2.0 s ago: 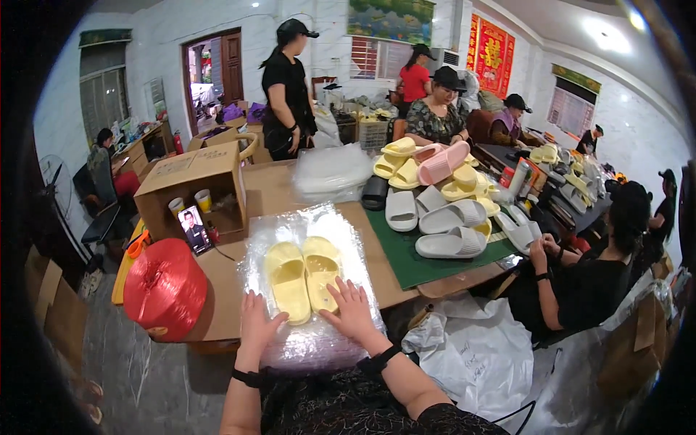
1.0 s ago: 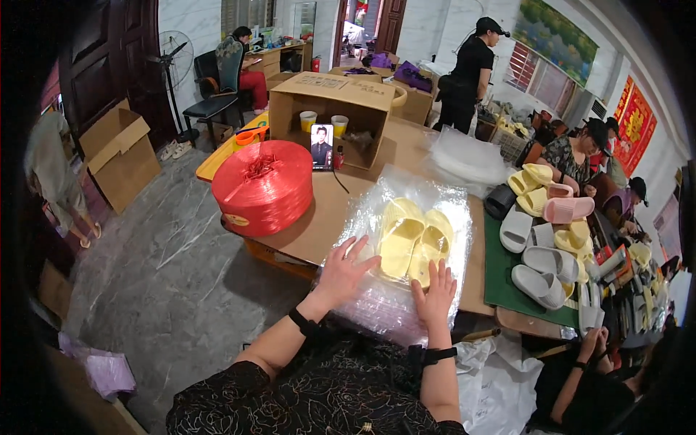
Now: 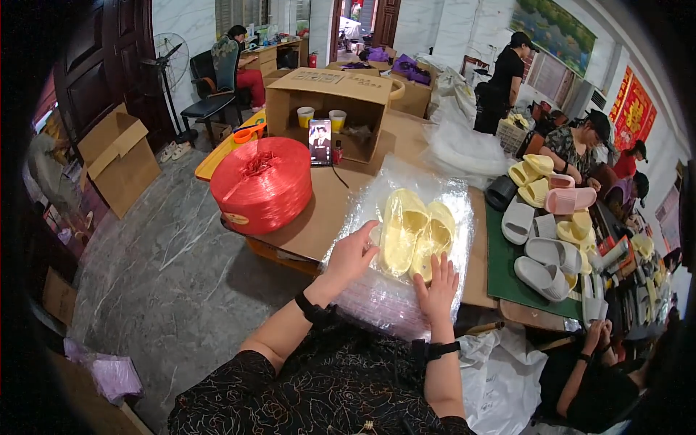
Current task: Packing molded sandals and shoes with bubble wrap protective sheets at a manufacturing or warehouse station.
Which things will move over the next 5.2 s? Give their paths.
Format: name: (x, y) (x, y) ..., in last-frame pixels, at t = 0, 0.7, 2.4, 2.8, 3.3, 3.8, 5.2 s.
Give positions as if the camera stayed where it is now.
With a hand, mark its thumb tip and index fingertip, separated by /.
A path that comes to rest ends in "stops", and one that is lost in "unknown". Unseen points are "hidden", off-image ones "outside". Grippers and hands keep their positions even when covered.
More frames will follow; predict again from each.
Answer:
left hand: (377, 250)/(374, 221) (365, 261)/(351, 247) (369, 234)/(372, 226) (381, 238)/(380, 231) (367, 233)/(373, 236) (372, 245)/(374, 242) (370, 249)/(375, 249)

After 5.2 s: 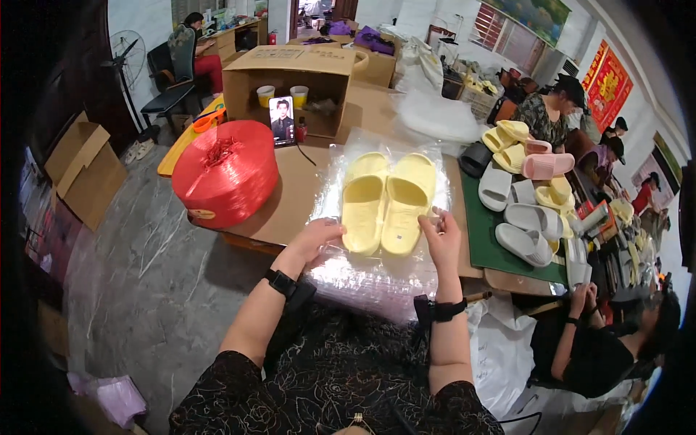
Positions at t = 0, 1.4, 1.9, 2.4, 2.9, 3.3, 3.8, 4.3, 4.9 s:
left hand: (345, 228)/(349, 228) (348, 224)/(355, 226) (337, 230)/(346, 224) (339, 228)/(346, 222) (328, 227)/(337, 222) (327, 228)/(338, 222) (329, 229)/(339, 221) (332, 231)/(341, 222) (339, 230)/(350, 222)
right hand: (422, 220)/(433, 212) (379, 259)/(394, 230) (379, 260)/(394, 232) (377, 258)/(393, 231) (374, 259)/(390, 232) (373, 259)/(390, 232) (374, 259)/(391, 232) (374, 259)/(390, 233) (380, 259)/(395, 232)

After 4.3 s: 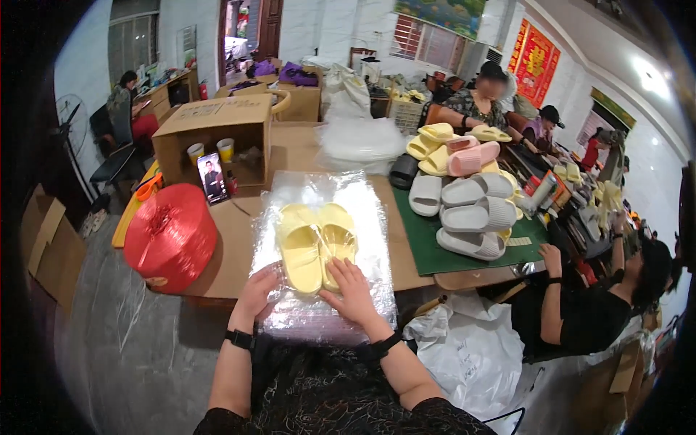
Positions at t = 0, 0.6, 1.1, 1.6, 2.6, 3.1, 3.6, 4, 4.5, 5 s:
left hand: (276, 275)/(283, 264) (282, 273)/(291, 263) (280, 272)/(290, 262) (279, 271)/(289, 261) (280, 272)/(288, 261) (280, 272)/(288, 260) (285, 264)/(259, 239) (319, 282)/(313, 258) (305, 294)/(304, 266) (305, 294)/(302, 267)

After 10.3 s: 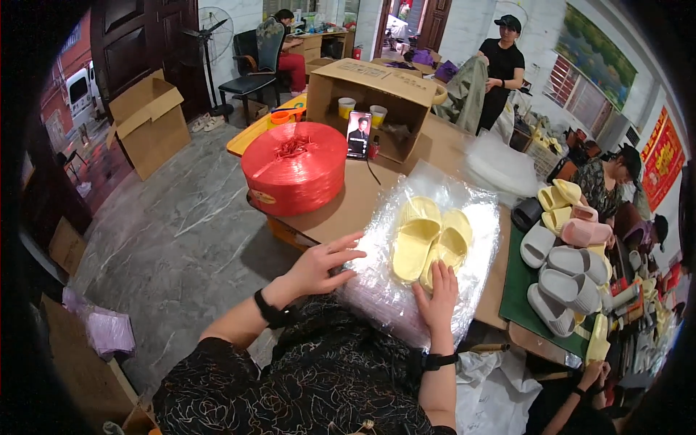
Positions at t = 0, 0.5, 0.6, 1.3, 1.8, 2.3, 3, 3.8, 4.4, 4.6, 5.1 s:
green woven sack: hidden hidden hidden hidden (131, 234) (192, 236) (264, 219) (210, 236) (195, 246) (217, 259) (264, 253)
left hand: (352, 273)/(363, 254) (231, 233)/(181, 198) (211, 236)/(147, 211) unknown

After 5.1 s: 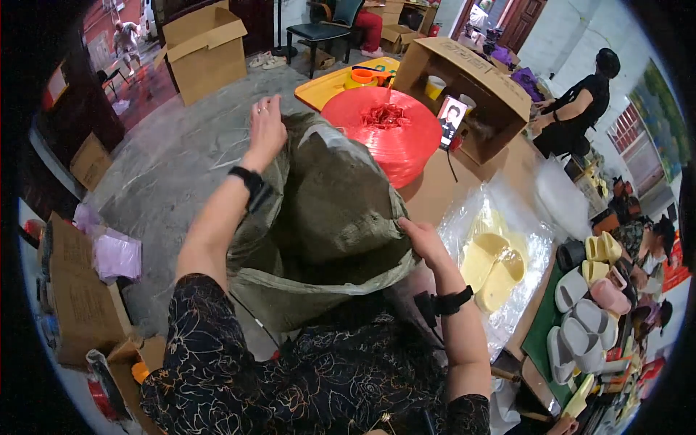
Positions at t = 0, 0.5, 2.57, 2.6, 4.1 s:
green woven sack: (321, 223) (317, 223) (302, 209) (302, 209) (322, 241)
large spool of red plastic twine: (383, 135) (383, 135) (376, 122) (377, 122) (386, 141)
left hand: (275, 118)/(279, 97) (345, 206)/(346, 183) (372, 229)/(371, 205) (371, 233)/(371, 208) (348, 340)/(357, 322)
right hand: (401, 220)/(397, 236) (411, 197)/(423, 182) (364, 165)/(371, 125) (365, 166)/(371, 126) (399, 308)/(404, 276)

